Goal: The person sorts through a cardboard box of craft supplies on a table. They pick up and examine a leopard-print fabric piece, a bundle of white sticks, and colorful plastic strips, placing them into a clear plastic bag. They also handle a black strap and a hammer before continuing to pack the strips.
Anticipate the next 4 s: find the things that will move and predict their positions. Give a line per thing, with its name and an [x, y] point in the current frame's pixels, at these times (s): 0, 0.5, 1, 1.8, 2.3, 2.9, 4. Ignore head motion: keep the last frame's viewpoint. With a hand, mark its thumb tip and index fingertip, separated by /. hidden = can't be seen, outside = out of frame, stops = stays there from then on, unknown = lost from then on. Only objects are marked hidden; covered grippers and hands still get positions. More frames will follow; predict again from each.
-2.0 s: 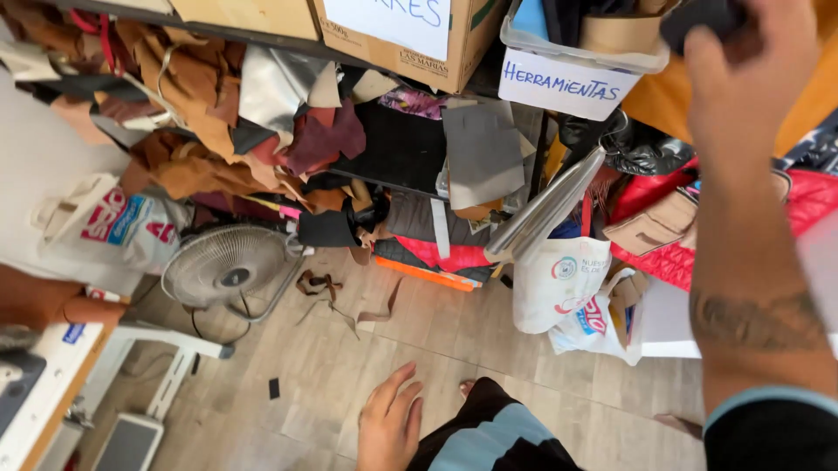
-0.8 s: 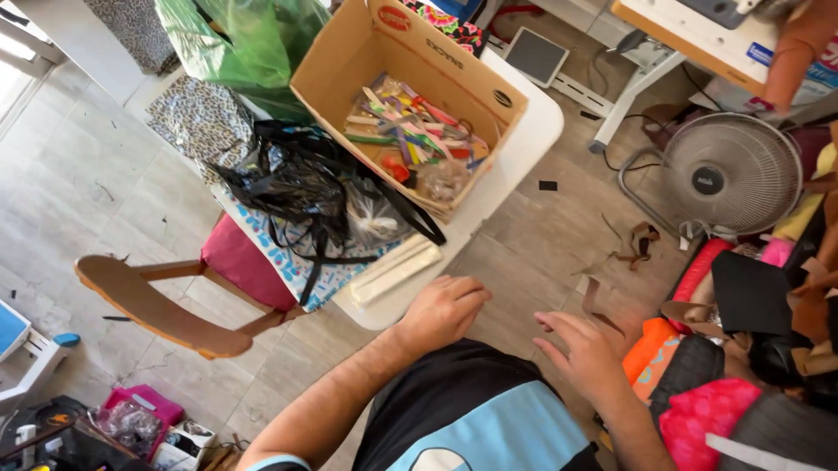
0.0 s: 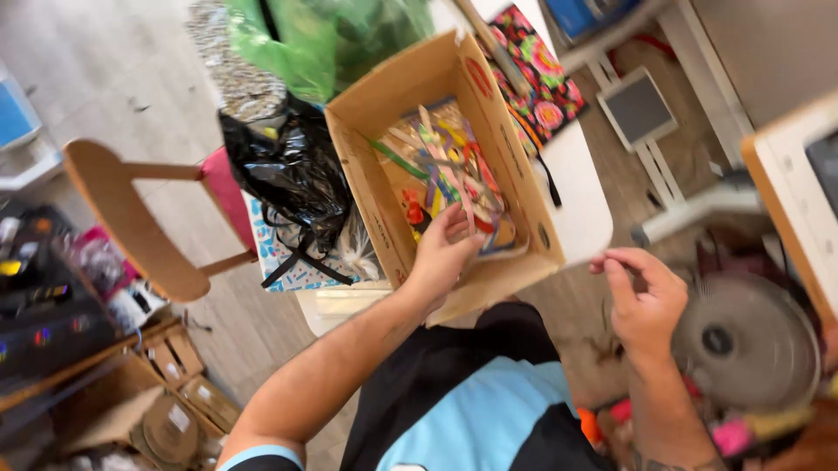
bunch of colorful strips: [445, 164] [445, 164] [448, 170] [448, 211] [469, 156] [459, 176] [455, 176]
left hand: [480, 237]/[456, 205] [472, 159]/[404, 176] [444, 169]/[401, 157] [445, 216]/[419, 185] [476, 198]/[435, 144] [482, 267]/[446, 225] [340, 330]/[311, 327]
right hand: [609, 260]/[602, 261] [662, 216]/[655, 219] [679, 238]/[670, 237] [530, 208]/[530, 171] [450, 182]/[440, 166] [445, 186]/[442, 170] [471, 255]/[473, 210]

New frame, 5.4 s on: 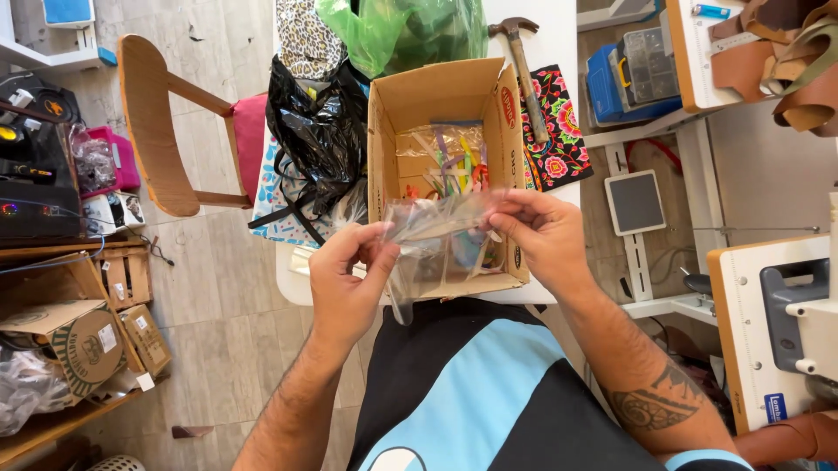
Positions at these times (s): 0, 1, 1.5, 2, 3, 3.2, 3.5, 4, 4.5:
clear plastic bag: [439, 235] [429, 217] [423, 224] [427, 227] [474, 192] [491, 175] [490, 189] [431, 201] [338, 190]
left hand: [394, 243]/[391, 226] [457, 242]/[423, 195] [420, 232]/[379, 184] [431, 247]/[395, 193] [512, 298]/[552, 267] [480, 280]/[514, 239] [515, 322]/[549, 291] [353, 211]/[355, 222] [397, 273]/[379, 247]
right hand: [486, 220]/[490, 196] [451, 218]/[463, 205] [445, 221]/[450, 216] [452, 219]/[457, 213] [464, 166]/[471, 190] [497, 141]/[486, 174] [540, 125]/[467, 99] [487, 163]/[442, 142] [343, 174]/[318, 162]

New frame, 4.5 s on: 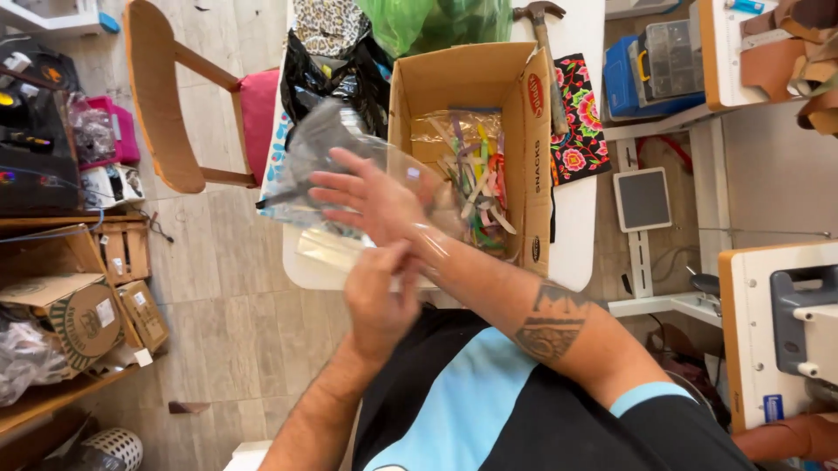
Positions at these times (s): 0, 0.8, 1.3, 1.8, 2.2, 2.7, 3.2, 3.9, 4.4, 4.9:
clear plastic bag: [360, 177] [303, 232] [302, 285] [293, 266] [306, 207] [394, 175] [406, 175] [405, 181] [476, 191] [462, 196]
bunch of colorful strips: [478, 183] [478, 183] [461, 162] [466, 175] [484, 166] [516, 165] [467, 224] [456, 223] [491, 206] [476, 197]
left hand: [420, 267]/[404, 239] [268, 243]/[270, 244] [299, 320]/[303, 320] [283, 268]/[287, 274] [283, 219]/[296, 215] [434, 168]/[439, 168] [480, 211]/[496, 201] [441, 185]/[455, 181] [457, 181]/[468, 168] [443, 160]/[458, 153]
right hand: [365, 160]/[337, 146] [445, 135]/[459, 122] [441, 179]/[482, 155] [458, 154]/[468, 155] [481, 141]/[490, 148] [510, 140]/[508, 148] [458, 238]/[452, 230] [422, 175]/[418, 188] [504, 138]/[510, 130] [467, 240]/[519, 160]

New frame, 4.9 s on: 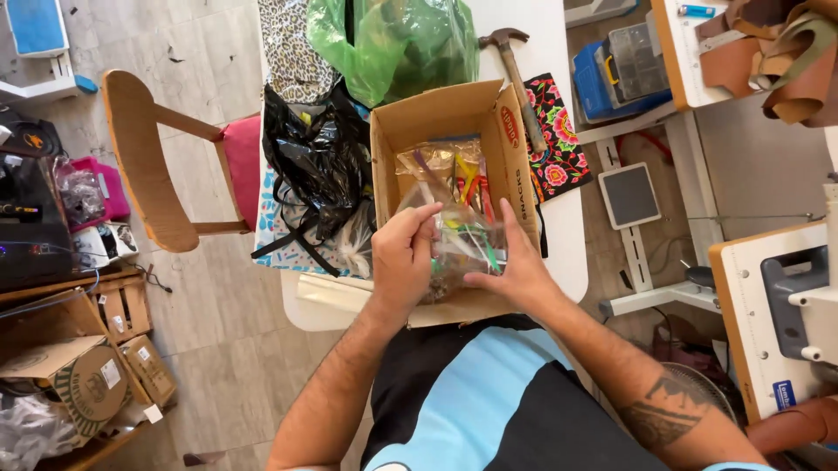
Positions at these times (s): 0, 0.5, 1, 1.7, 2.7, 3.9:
clear plastic bag: [452, 242] [448, 235] [349, 265] [323, 293] [422, 256] [471, 232]
bunch of colorful strips: [465, 242] [437, 230] [373, 253] [342, 272] [419, 260] [445, 228]
handful of green, blue and pink strips: hidden hidden [451, 218] [451, 190] [500, 211] [451, 205]
left hand: [429, 214]/[443, 206] [476, 252]/[485, 248] [259, 299]/[267, 285] [238, 310]/[249, 300] [359, 263]/[373, 249] [466, 252]/[479, 244]
right hand: [462, 281]/[503, 198] [458, 244]/[451, 239] [438, 169]/[453, 153] [446, 188]/[450, 184] [463, 193]/[471, 196] [417, 191]/[431, 189]

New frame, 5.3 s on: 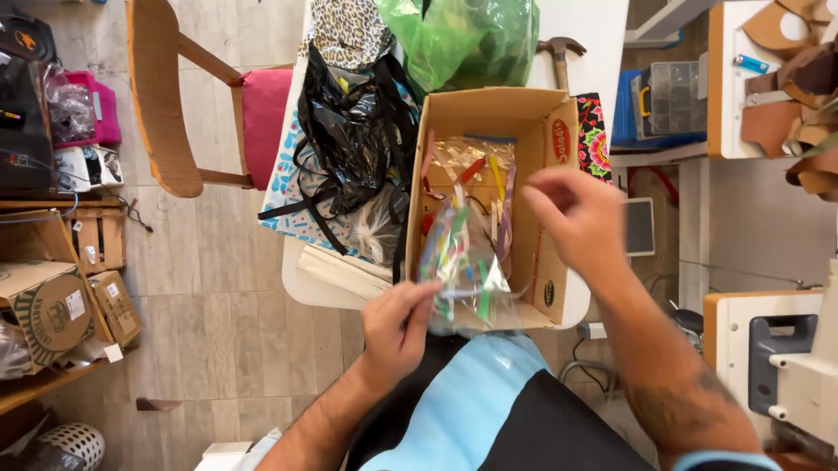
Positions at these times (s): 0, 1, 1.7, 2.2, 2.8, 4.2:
clear plastic bag: [461, 264] [436, 258] [440, 265] [471, 243] [473, 246] [504, 249]
bunch of colorful strips: [456, 259] [425, 248] [427, 250] [458, 236] [455, 237] [498, 242]
handful of red, white and pink strips: [471, 177] [458, 173] [468, 163] [585, 181] [498, 271] [529, 263]
left hand: [431, 297]/[444, 287] [404, 309]/[418, 304] [398, 307]/[410, 301] [429, 244]/[443, 236] [479, 266]/[493, 260] [465, 247]/[482, 229]
right hand: [516, 193]/[514, 192] [447, 179]/[449, 178] [464, 162]/[464, 160] [593, 159]/[586, 158] [498, 257]/[485, 262] [519, 286]/[516, 232]

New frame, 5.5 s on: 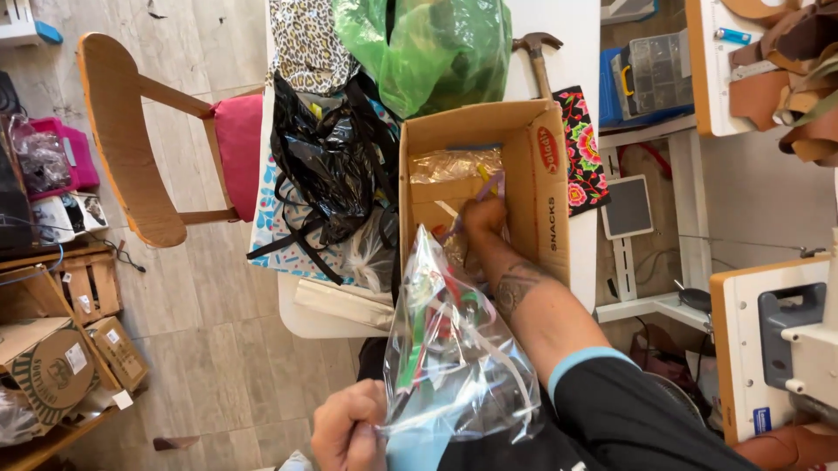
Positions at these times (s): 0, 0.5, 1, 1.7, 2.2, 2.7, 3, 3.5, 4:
clear plastic bag: [456, 347] [450, 321] [447, 315] [457, 326] [454, 329] [468, 295] [478, 294] [483, 300] [506, 279]
bunch of colorful strips: [432, 334] [430, 307] [427, 302] [432, 310] [430, 312] [442, 308] [460, 310] [452, 309] [492, 275]
handful of red, white and pink strips: [474, 314] [456, 293] [449, 288] [458, 296] [458, 300] [474, 286] [485, 272] [460, 281] hidden
handful of purple and yellow strips: [490, 186] [488, 185] [478, 179] [479, 183] [470, 183] [507, 176] [575, 279] [525, 300] [484, 295]
left hand: [375, 419]/[376, 432] [367, 372]/[370, 384] [369, 368]/[371, 383] [383, 385]/[386, 398] [374, 385]/[379, 399] [396, 324]/[410, 330] [431, 297]/[443, 284] [516, 353]/[548, 332] [461, 324]/[497, 292]
right hand: [468, 202]/[474, 205] [485, 189]/[500, 190] [485, 191]/[492, 184] [474, 191]/[491, 192] [481, 192]/[475, 185] [505, 158]/[504, 162] [611, 243]/[602, 248] [485, 296]/[472, 289] [492, 252]/[489, 219]

